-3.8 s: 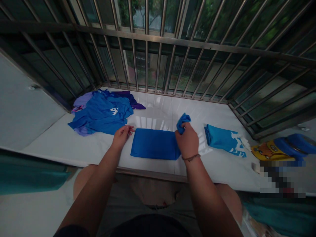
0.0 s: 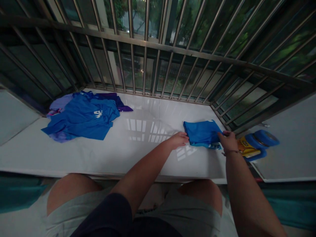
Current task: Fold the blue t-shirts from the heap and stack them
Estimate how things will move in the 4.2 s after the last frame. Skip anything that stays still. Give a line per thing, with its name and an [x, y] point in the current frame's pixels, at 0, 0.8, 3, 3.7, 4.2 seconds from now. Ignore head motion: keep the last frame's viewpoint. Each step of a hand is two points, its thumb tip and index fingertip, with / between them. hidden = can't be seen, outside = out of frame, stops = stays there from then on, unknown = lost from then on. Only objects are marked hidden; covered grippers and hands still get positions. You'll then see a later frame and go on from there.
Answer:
blue t-shirt with white logos: [85, 117] [85, 117] [151, 164] [141, 155] [133, 154]
left hand: [193, 139]/[187, 135] [131, 143]/[132, 142] [126, 175]/[128, 173] [127, 154]/[127, 148] [118, 131]/[111, 129]

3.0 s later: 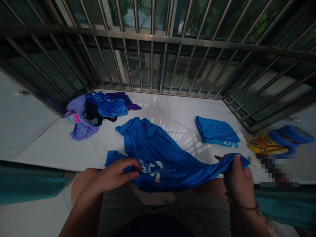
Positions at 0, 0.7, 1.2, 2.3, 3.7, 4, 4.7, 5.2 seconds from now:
blue t-shirt with white logos: [163, 161] [152, 152] [143, 151] [164, 148] [151, 155] [153, 160] [152, 165] [152, 139]
left hand: [139, 172]/[140, 170] [138, 151]/[137, 146] [128, 129]/[122, 127] unknown
right hand: [235, 156]/[223, 159] [179, 162]/[180, 155] [158, 137]/[161, 133] [207, 174]/[199, 170] [172, 154]/[170, 152] [175, 140]/[177, 134] [195, 160]/[194, 161] [183, 111]/[186, 108]

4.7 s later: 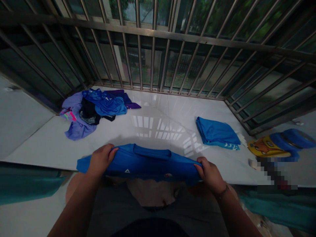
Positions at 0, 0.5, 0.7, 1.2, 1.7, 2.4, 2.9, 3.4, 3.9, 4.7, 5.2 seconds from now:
blue t-shirt with white logos: [151, 166] [151, 140] [152, 148] [152, 152] [151, 151] [149, 149] [150, 137] [150, 138] [150, 139] [150, 140] [151, 142]
left hand: [118, 148]/[113, 150] [130, 106]/[124, 98] [140, 119]/[139, 113] [152, 139]/[150, 129] [124, 132]/[123, 125] [113, 122]/[111, 121] [116, 95]/[111, 90] [133, 143]/[133, 135] [132, 163]/[129, 147] [123, 149]/[120, 141] [120, 158]/[119, 150]
right hand: [195, 162]/[195, 163] [184, 111]/[187, 108] [170, 125]/[171, 118] [166, 144]/[168, 135] [182, 138]/[184, 131] [184, 130]/[187, 130] [187, 100]/[189, 97] [172, 150]/[172, 140] [186, 170]/[178, 159] [172, 158]/[172, 149] [171, 167]/[172, 156]

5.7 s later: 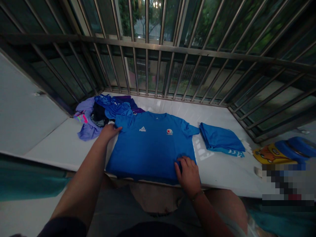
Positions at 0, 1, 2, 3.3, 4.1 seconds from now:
left hand: [121, 128]/[117, 130] [116, 124]/[112, 120] [164, 146]/[164, 137] [177, 139]/[178, 135] [175, 135]/[177, 131]
right hand: [176, 163]/[177, 161] [178, 163]/[177, 161] [193, 130]/[193, 128] [186, 127]/[188, 125] [184, 142]/[183, 136]

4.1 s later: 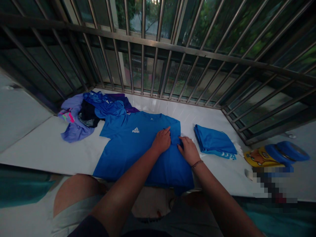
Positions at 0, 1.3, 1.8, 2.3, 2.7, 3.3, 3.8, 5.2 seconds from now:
left hand: [169, 137]/[171, 133] [166, 137]/[170, 136] [167, 138]/[169, 138] [172, 140]/[172, 137] [171, 140]/[172, 137] [136, 125]/[136, 119] [122, 124]/[121, 122] [111, 139]/[114, 133]
right hand: [178, 144]/[178, 138] [174, 145]/[174, 142] [186, 134]/[183, 135] [174, 133]/[176, 127] [171, 125]/[175, 120] [169, 127]/[172, 119] [145, 142]/[146, 132] [127, 141]/[126, 135]

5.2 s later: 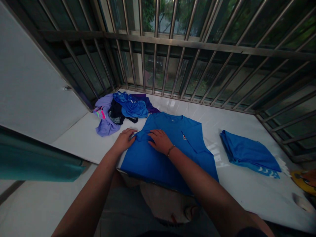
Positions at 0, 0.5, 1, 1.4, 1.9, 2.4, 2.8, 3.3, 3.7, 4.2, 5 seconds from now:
left hand: [135, 137]/[137, 132] [134, 135]/[138, 134] [134, 138]/[138, 135] [133, 136]/[137, 134] [136, 134]/[138, 135] [139, 137]/[142, 133] [142, 144]/[144, 136] [149, 136]/[151, 131] [151, 126]/[149, 120] [155, 127]/[149, 121] [162, 130]/[161, 122]
right hand: [149, 141]/[148, 134] [152, 136]/[152, 135] [155, 127]/[154, 125] [152, 120]/[149, 116] [146, 125]/[145, 120] [155, 151]/[155, 138] [172, 159]/[173, 146] [190, 162]/[188, 157] [211, 165]/[214, 166] [218, 173]/[218, 174] [203, 170]/[202, 159]

